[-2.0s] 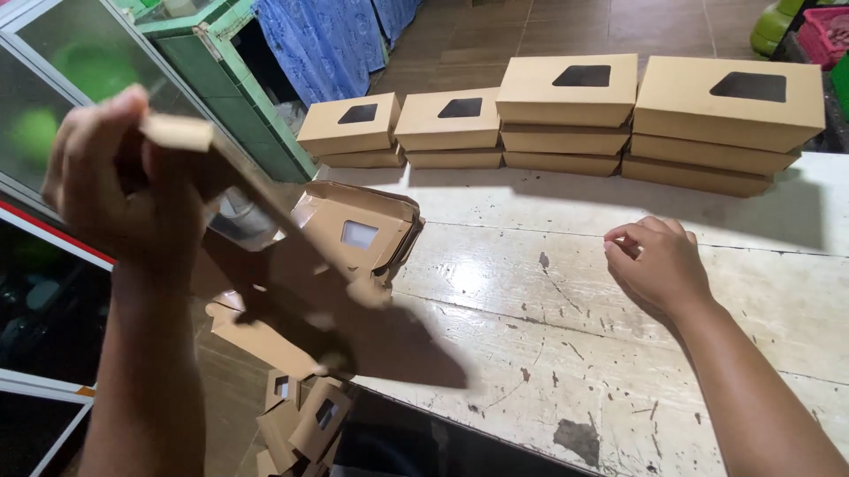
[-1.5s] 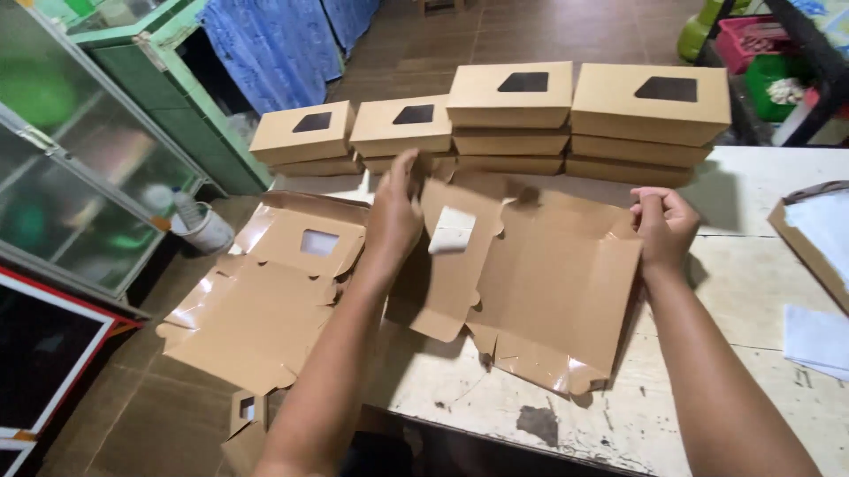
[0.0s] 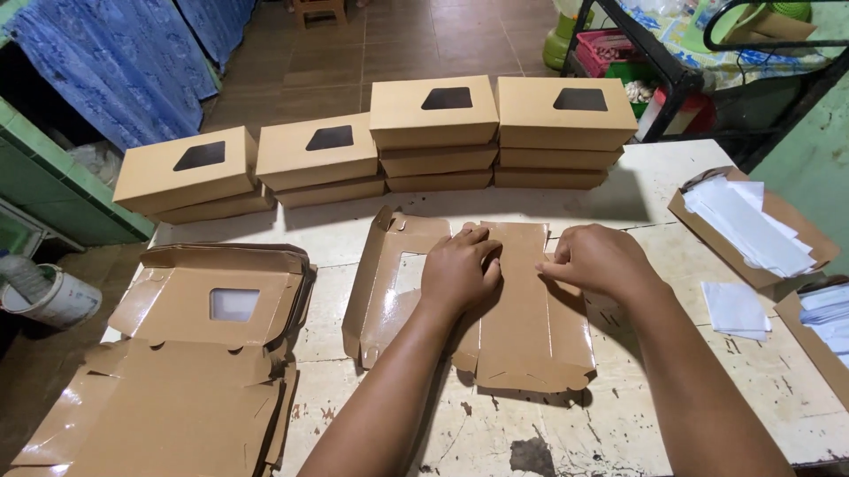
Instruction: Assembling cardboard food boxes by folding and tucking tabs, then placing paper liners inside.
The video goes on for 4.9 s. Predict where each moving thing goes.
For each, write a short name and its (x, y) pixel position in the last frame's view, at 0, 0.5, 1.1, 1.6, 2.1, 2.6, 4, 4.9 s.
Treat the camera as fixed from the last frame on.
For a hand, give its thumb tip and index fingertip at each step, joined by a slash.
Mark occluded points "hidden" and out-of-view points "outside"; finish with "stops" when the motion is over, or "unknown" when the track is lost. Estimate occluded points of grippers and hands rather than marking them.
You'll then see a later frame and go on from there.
brown cardboard box blank with window: (480, 307) (484, 309) (484, 311) (482, 314) (483, 312) (500, 321) (510, 335) (517, 332)
left hand: (497, 262)/(500, 246) (500, 265)/(503, 249) (484, 249)/(490, 213) (479, 246)/(487, 209) (483, 250)/(492, 230) (494, 264)/(490, 218) (491, 264)/(494, 239) (486, 251)/(494, 245)
right hand: (537, 269)/(563, 282) (566, 251)/(551, 225) (544, 235)/(549, 235) (515, 265)/(532, 280) (507, 280)/(515, 265) (549, 261)/(539, 243) (518, 290)/(524, 278) (550, 255)/(537, 237)

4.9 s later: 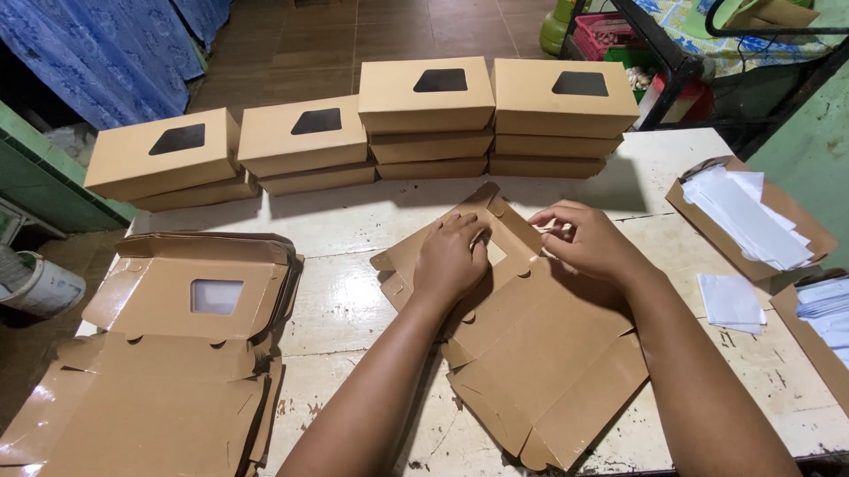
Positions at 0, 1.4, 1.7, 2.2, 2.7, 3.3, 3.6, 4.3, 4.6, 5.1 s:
brown cardboard box blank with window: (512, 325) (509, 326) (516, 333) (514, 353) (514, 356) (522, 344) stops
left hand: (482, 242)/(490, 235) (493, 245)/(480, 193) (500, 250)/(495, 205) (508, 255)/(519, 225) (507, 258)/(521, 242) (432, 212)/(436, 198) (438, 215)/(439, 194) (470, 236)/(465, 209) (455, 232)/(460, 193) (452, 238)/(458, 215)
right hand: (547, 247)/(534, 228) (538, 244)/(540, 234) (576, 235)/(572, 227) (522, 240)/(515, 234) (519, 251)/(517, 230) (565, 227)/(554, 214) (566, 226)/(551, 213) (563, 229)/(549, 216) (547, 224)/(548, 217) (543, 236)/(543, 216)

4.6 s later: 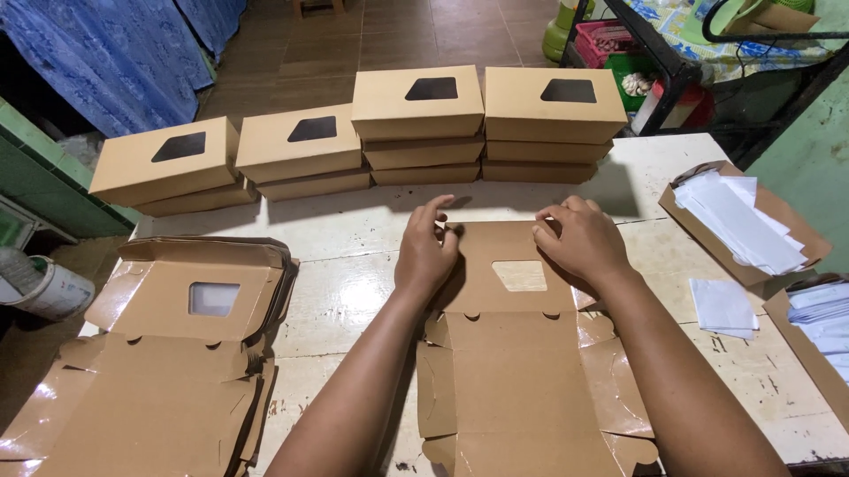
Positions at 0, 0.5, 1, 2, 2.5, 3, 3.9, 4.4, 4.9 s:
brown cardboard box blank with window: (515, 347) (516, 347) (515, 347) (512, 352) (521, 341) (516, 342) (513, 342) (510, 338) (503, 332)
left hand: (447, 236)/(452, 198) (445, 242)/(452, 220) (457, 232)/(453, 250) (459, 230)/(460, 242) (455, 232)/(452, 218) (472, 256)/(482, 236) (486, 259)/(486, 236) (469, 246)/(474, 206) (447, 268)/(456, 227)
right hand: (539, 229)/(540, 222) (535, 241)/(535, 221) (514, 260)/(538, 258) (521, 242)/(523, 240) (548, 233)/(548, 215) (518, 256)/(512, 233) (504, 286)/(500, 253) (503, 280)/(492, 260) (495, 282)/(492, 248)

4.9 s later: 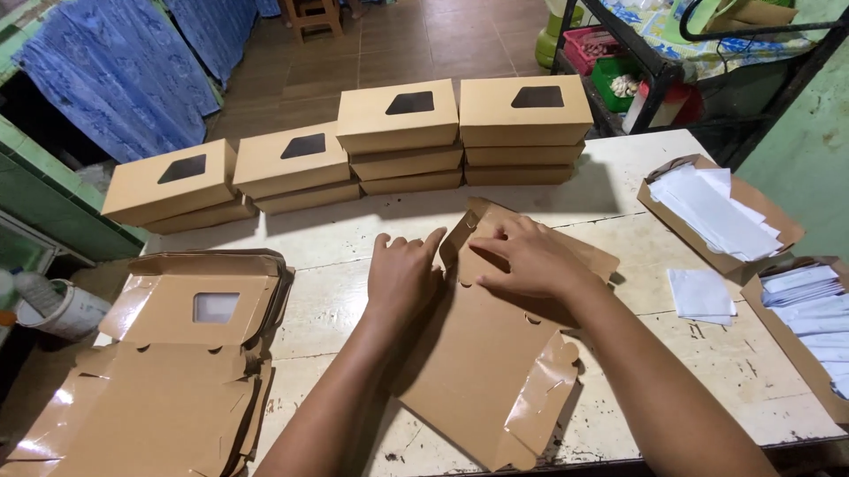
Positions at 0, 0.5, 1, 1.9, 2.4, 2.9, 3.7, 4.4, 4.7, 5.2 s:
brown cardboard box blank with window: (488, 329) (490, 320) (490, 320) (495, 309) (515, 293) (515, 292) (527, 302) (531, 299) stops
left hand: (434, 270)/(440, 231) (469, 295)/(485, 255) (471, 283)/(482, 263) (447, 256)/(443, 228) (460, 258)/(462, 232) (466, 286)/(472, 247) (445, 248)/(448, 202) (437, 245)/(430, 203) (444, 256)/(443, 208) (431, 263)/(438, 233)
right hand: (477, 281)/(475, 249) (486, 275)/(480, 240) (491, 272)/(489, 237) (473, 286)/(469, 256) (489, 271)/(493, 241) (489, 260)/(496, 245) (483, 279)/(479, 260) (481, 282)/(489, 249) (483, 275)/(496, 247) (485, 275)/(496, 243)

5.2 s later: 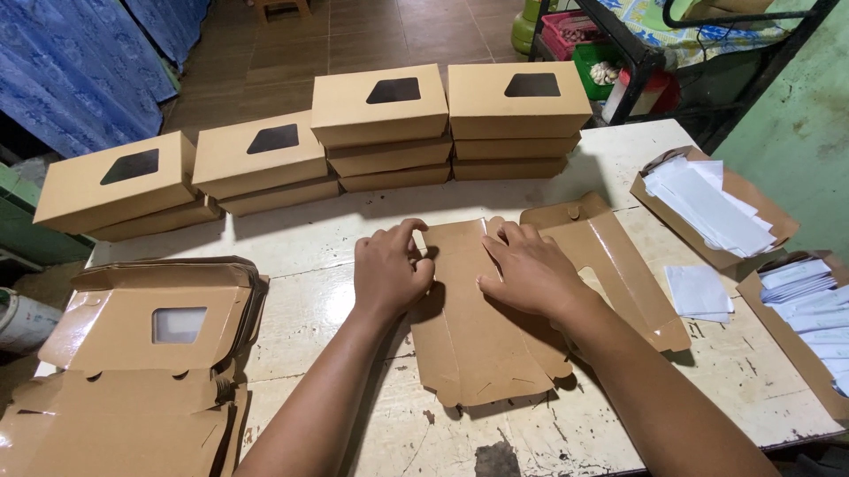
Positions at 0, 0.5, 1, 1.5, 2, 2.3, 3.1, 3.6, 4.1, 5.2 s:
brown cardboard box blank with window: (531, 297) (529, 299) (517, 293) (530, 292) (531, 292) (529, 292) (502, 292) (509, 279) (530, 279) (539, 266)
left hand: (418, 267)/(424, 234) (414, 250)/(412, 216) (392, 248)/(375, 196) (433, 261)/(429, 205) (436, 277)/(463, 241) (445, 282)/(464, 249) (411, 259)/(402, 193) (420, 251)/(382, 186) (464, 287)/(482, 255) (467, 282)/(454, 282)
right hand: (477, 278)/(486, 243) (471, 292)/(474, 251) (465, 351)/(444, 278) (471, 332)/(451, 277) (473, 306)/(466, 271) (484, 289)/(470, 263) (482, 303)/(488, 246) (496, 292)/(494, 255) (509, 282)/(506, 260) (528, 313)/(526, 290)

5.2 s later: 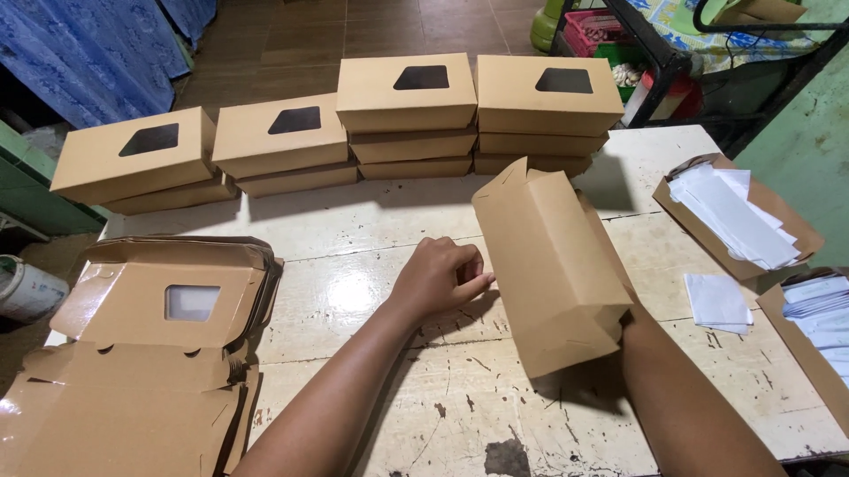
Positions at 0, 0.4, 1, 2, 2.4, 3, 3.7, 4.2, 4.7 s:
brown cardboard box blank with window: (554, 268) (576, 261) (558, 271) (509, 356) (515, 335) (515, 330) (489, 284) (461, 298) (455, 300)
left hand: (487, 280)/(473, 279) (493, 289)/(510, 259) (485, 279)/(493, 222) (439, 248)/(453, 227) (410, 232)/(428, 214) (401, 230)/(419, 228) (377, 225)/(385, 217) (515, 297)/(533, 275) (510, 322)/(495, 287)
right hand: (541, 314)/(540, 291) (536, 318)/(536, 294) (502, 272)/(507, 246) (484, 375)/(447, 325) (491, 301)/(484, 278) (508, 297)/(508, 276) (547, 244)/(542, 215) (500, 252)/(487, 235) (542, 222)/(546, 218)

